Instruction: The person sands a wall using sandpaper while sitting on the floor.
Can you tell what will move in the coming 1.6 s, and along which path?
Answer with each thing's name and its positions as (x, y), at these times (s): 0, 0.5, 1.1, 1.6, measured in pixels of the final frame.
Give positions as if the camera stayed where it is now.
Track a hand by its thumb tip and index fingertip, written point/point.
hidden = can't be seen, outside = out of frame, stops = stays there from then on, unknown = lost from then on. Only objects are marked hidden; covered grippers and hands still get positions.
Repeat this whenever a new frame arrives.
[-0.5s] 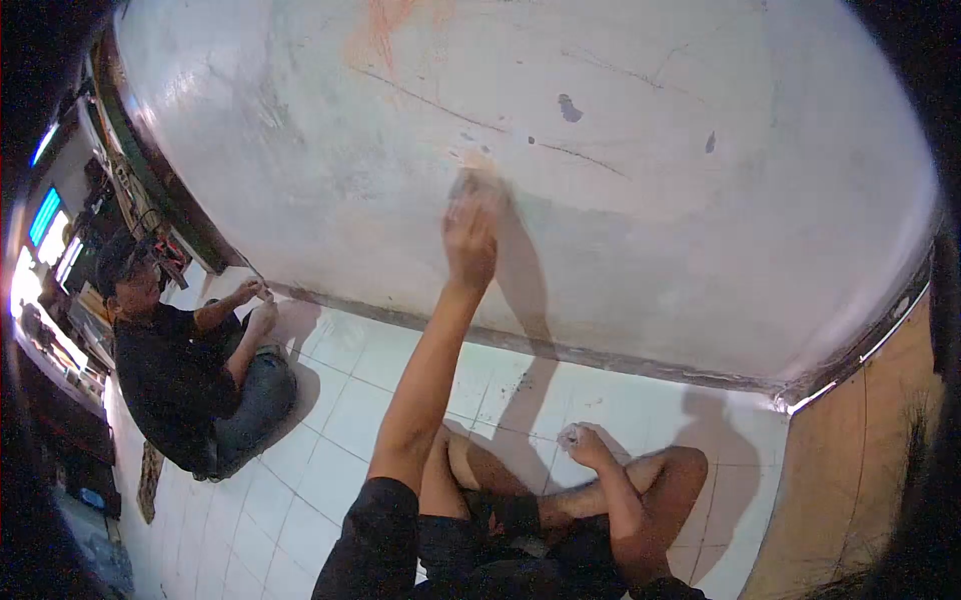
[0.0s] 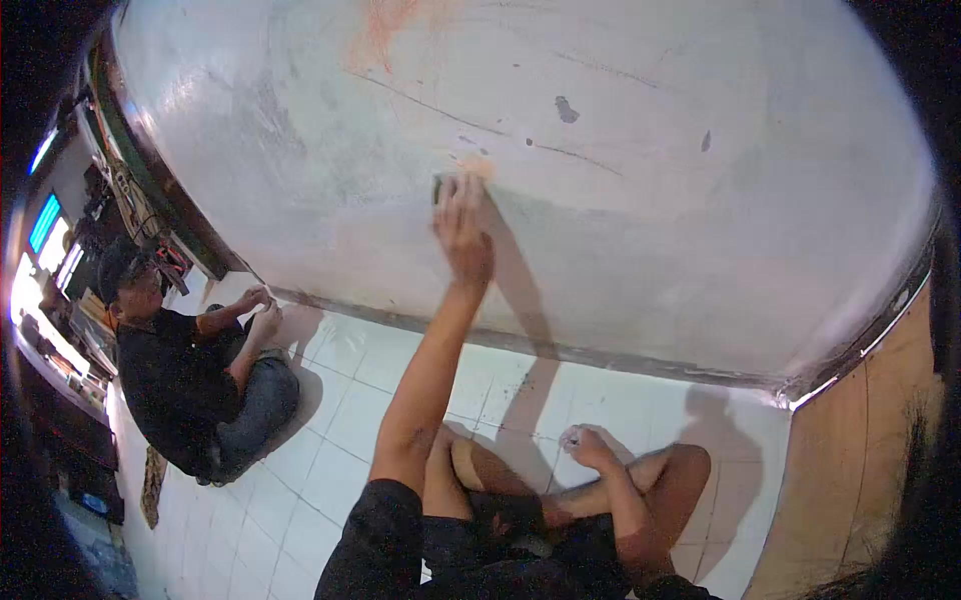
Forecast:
dark sandpaper piece: (455, 189) (490, 198) (540, 220) (531, 211)
left hand: (473, 213)/(475, 178) (508, 226)/(514, 193) (541, 250)/(553, 213) (536, 242)/(547, 209)

